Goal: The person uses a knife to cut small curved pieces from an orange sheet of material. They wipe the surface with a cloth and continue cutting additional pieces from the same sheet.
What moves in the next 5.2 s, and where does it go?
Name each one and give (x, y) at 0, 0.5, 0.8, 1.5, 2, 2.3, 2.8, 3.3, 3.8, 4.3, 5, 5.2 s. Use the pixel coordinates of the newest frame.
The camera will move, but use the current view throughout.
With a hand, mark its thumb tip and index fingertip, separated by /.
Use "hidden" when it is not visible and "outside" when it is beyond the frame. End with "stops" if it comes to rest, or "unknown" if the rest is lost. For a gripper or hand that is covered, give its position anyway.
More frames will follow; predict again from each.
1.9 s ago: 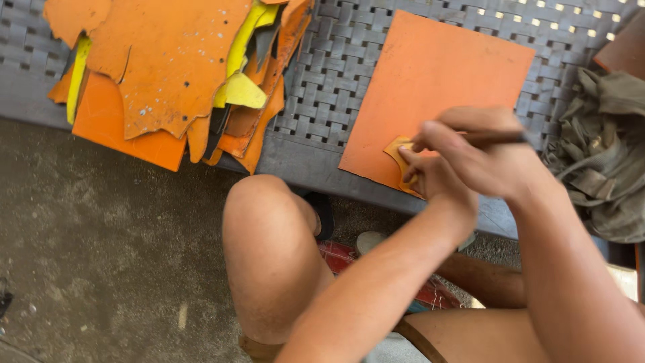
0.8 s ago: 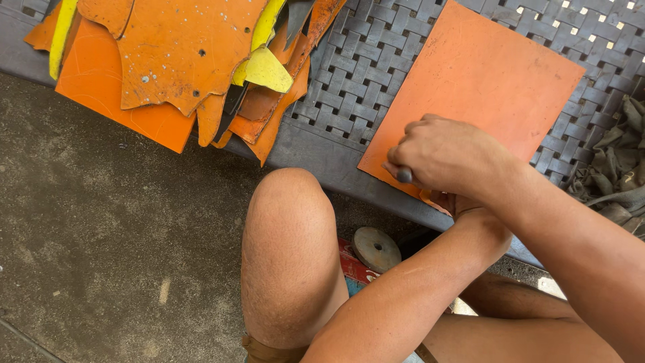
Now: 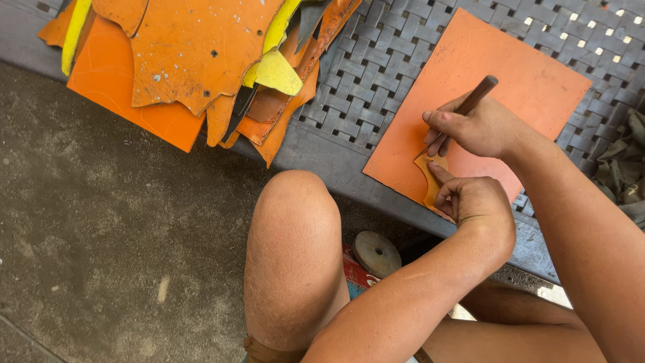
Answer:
small curved orange template piece: (429, 174) (430, 165) (408, 162) (419, 175) (465, 183) stops
wooden-handled knife (awl): (466, 108) (560, 201) (520, 225) (552, 221) (488, 227) (489, 226) (487, 225) (488, 226) (483, 227) stops
left hand: (439, 199)/(437, 184) (434, 206)/(426, 181) (410, 185)/(395, 152) (402, 174)/(411, 151) (461, 212)/(460, 185) (457, 209)/(454, 182) (458, 207)/(455, 181) (442, 196)/(457, 182) (432, 193)/(455, 183) (437, 195)/(455, 183) (448, 201)/(456, 181) (450, 200)/(456, 180)
right hand: (426, 116)/(432, 140) (528, 183)/(540, 176) (500, 206)/(521, 203) (540, 189)/(540, 189) (466, 222)/(474, 197) (467, 219)/(474, 199) (466, 218)/(473, 199) (465, 220)/(470, 201) (459, 221)/(467, 203) stops

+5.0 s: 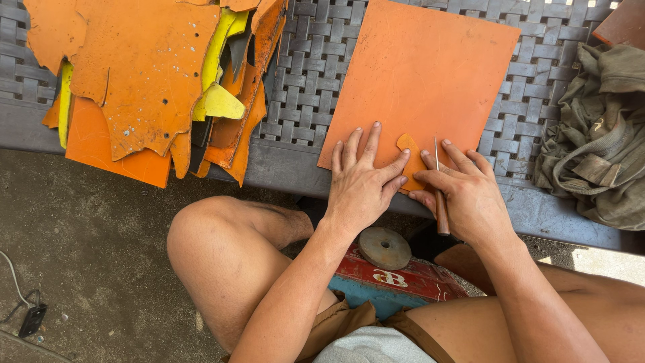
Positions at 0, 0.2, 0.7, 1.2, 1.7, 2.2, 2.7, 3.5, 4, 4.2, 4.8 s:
small curved orange template piece: (412, 162) (412, 162) (413, 159) (416, 156) (417, 157) (416, 161) (410, 158) (399, 152) (408, 181) stops
wooden-handled knife (awl): (439, 197) (439, 197) (442, 195) (483, 141) (466, 152) (460, 249) (446, 239) (537, 180) (409, 132) (404, 134) (388, 152)
left hand: (405, 181)/(409, 160) (406, 180)/(408, 159) (401, 181)/(407, 159) (404, 188)/(404, 165) (404, 185)/(406, 160) (403, 181)/(402, 167) (416, 169)/(412, 175) (431, 180)/(431, 185) (443, 195)/(439, 197) (445, 196)/(438, 196) (443, 199)/(431, 195)
right hand: (413, 196)/(420, 175) (414, 196)/(420, 175) (420, 193)/(423, 171) (447, 127)/(435, 138) (433, 136)/(426, 144) (436, 215)/(428, 214) (416, 210)/(416, 213) (489, 143)/(463, 149) (377, 151)/(388, 167) (375, 155)/(389, 170) (368, 149)/(390, 149)

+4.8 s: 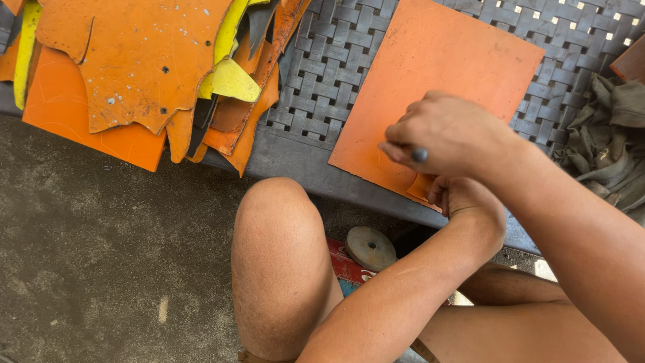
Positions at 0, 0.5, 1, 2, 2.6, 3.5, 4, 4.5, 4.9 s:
small curved orange template piece: (421, 187) (425, 179) (425, 177) (413, 171) (428, 177) (436, 181) (467, 189) (461, 186) (458, 186)
wooden-handled knife (awl): (418, 155) (441, 94) (459, 88) (536, 222) (538, 224) (516, 219) (485, 220) (482, 217) (482, 216)
left hand: (456, 209)/(445, 204) (453, 205)/(439, 195) (449, 201)/(437, 193) (419, 201)/(402, 194) (406, 184)/(407, 169) (408, 179)/(428, 164) (449, 208)/(455, 178) (442, 206)/(447, 176) (445, 211)/(440, 179)
right hand: (398, 150)/(421, 153) (409, 111)/(425, 132) (420, 99)/(430, 120) (505, 190)/(511, 189) (524, 186)/(525, 179) (497, 194)/(497, 186) (458, 220)/(469, 190) (456, 216)/(466, 187) (458, 215)/(464, 188)

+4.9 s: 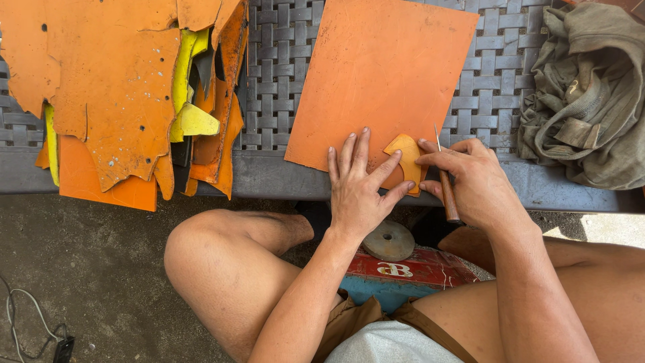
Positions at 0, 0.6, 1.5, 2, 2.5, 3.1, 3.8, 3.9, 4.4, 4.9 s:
rectangular orange sheet: (382, 90) (382, 90) (373, 92) (342, 124) (342, 120) (342, 120) (342, 120) (342, 120) (356, 113) (363, 109)
small curved orange template piece: (409, 162) (408, 166) (412, 155) (412, 155) (410, 155) (410, 146) (408, 143) (416, 140) (427, 146) (405, 169)
wooden-handled knife (awl): (446, 185) (448, 190) (456, 165) (457, 168) (449, 171) (446, 172) (423, 166) (430, 163) (474, 173) (439, 190)
left hand: (413, 189)/(401, 159) (414, 194)/(395, 142) (384, 178)/(377, 134) (377, 178)/(369, 156) (398, 173)/(396, 140) (398, 168)/(397, 133) (371, 160)/(383, 133) (371, 160)/(382, 133) (385, 157)/(390, 128) (402, 196)/(399, 158)
right hand: (424, 189)/(422, 162) (423, 196)/(424, 164) (435, 168)/(441, 145) (420, 173)/(442, 157) (415, 186)/(439, 166) (410, 179)/(435, 163) (391, 167)/(423, 139) (402, 164)/(432, 140) (447, 158)/(465, 169) (417, 191)/(428, 174)

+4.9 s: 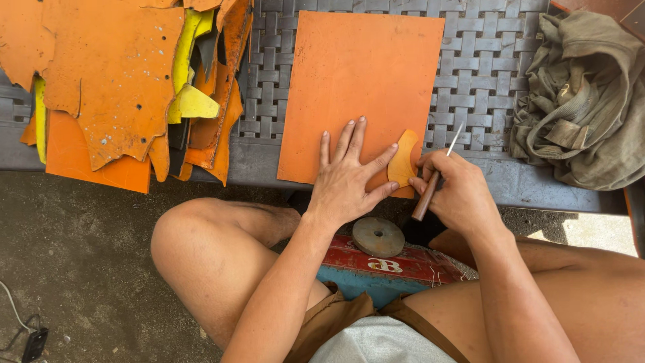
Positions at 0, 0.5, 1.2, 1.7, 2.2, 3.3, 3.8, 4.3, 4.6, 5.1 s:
small curved orange template piece: (402, 159) (404, 161) (404, 161) (402, 162) (401, 162) (413, 137) (416, 139) (416, 143) (415, 147) (411, 145)
wooden-handled knife (awl): (433, 183) (444, 177) (441, 177) (441, 177) (440, 177) (471, 97) (486, 119) (470, 194) (448, 195) (484, 193)
left hand: (397, 189)/(395, 151) (392, 188)/(400, 155) (378, 183)/(398, 153) (388, 191)/(398, 156) (395, 187)/(397, 156) (394, 179)/(385, 186) (391, 180)/(385, 183) (391, 176)/(383, 182) (394, 176)/(386, 180) (393, 176)/(388, 179)
right hand: (412, 183)/(423, 167) (426, 175)/(439, 175) (419, 178)/(439, 178) (418, 178)/(439, 178) (420, 177)/(439, 180) (440, 90)/(429, 112) (454, 106)/(440, 127) (451, 155)/(440, 158) (438, 159)/(432, 159) (451, 174)/(437, 187)

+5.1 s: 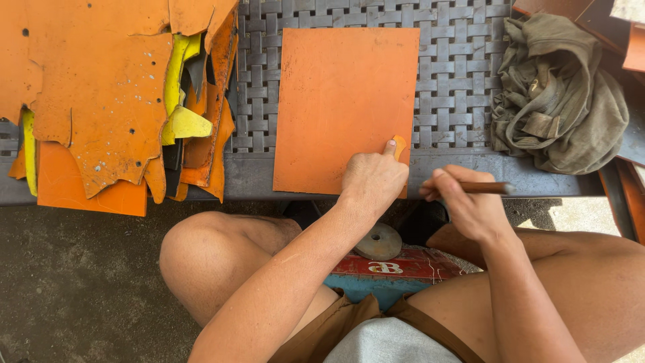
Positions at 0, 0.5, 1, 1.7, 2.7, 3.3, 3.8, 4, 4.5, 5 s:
rectangular orange sheet: (347, 112) (347, 112) (347, 112) (347, 112) (347, 112) (347, 112) (339, 102) (342, 108) (342, 108) (373, 124)
small curved orange template piece: (399, 147) (403, 137) (401, 138) (399, 141) (379, 171) (379, 160) (360, 154) (407, 156) (435, 172) (435, 172)
wooden-handled knife (awl): (470, 188) (449, 211) (452, 249) (487, 247) (359, 122) (519, 141) (535, 163) (535, 165) (536, 166) (550, 155)
left hand: (384, 178)/(379, 182) (398, 177)/(397, 172) (404, 161)/(404, 167) (410, 171)/(411, 173) (418, 189)/(410, 182) (415, 193)/(403, 190) (357, 194)/(341, 164) (405, 198)/(388, 169) (321, 202)/(329, 216) (371, 199)/(389, 212)
right hand: (438, 172)/(426, 185) (417, 190)/(407, 200) (417, 209)/(417, 207) (459, 188)/(464, 197) (352, 143)/(373, 146) (461, 136)/(467, 137) (497, 144)/(494, 134) (494, 144)/(494, 138) (494, 147)/(490, 140) (504, 132)/(497, 127)

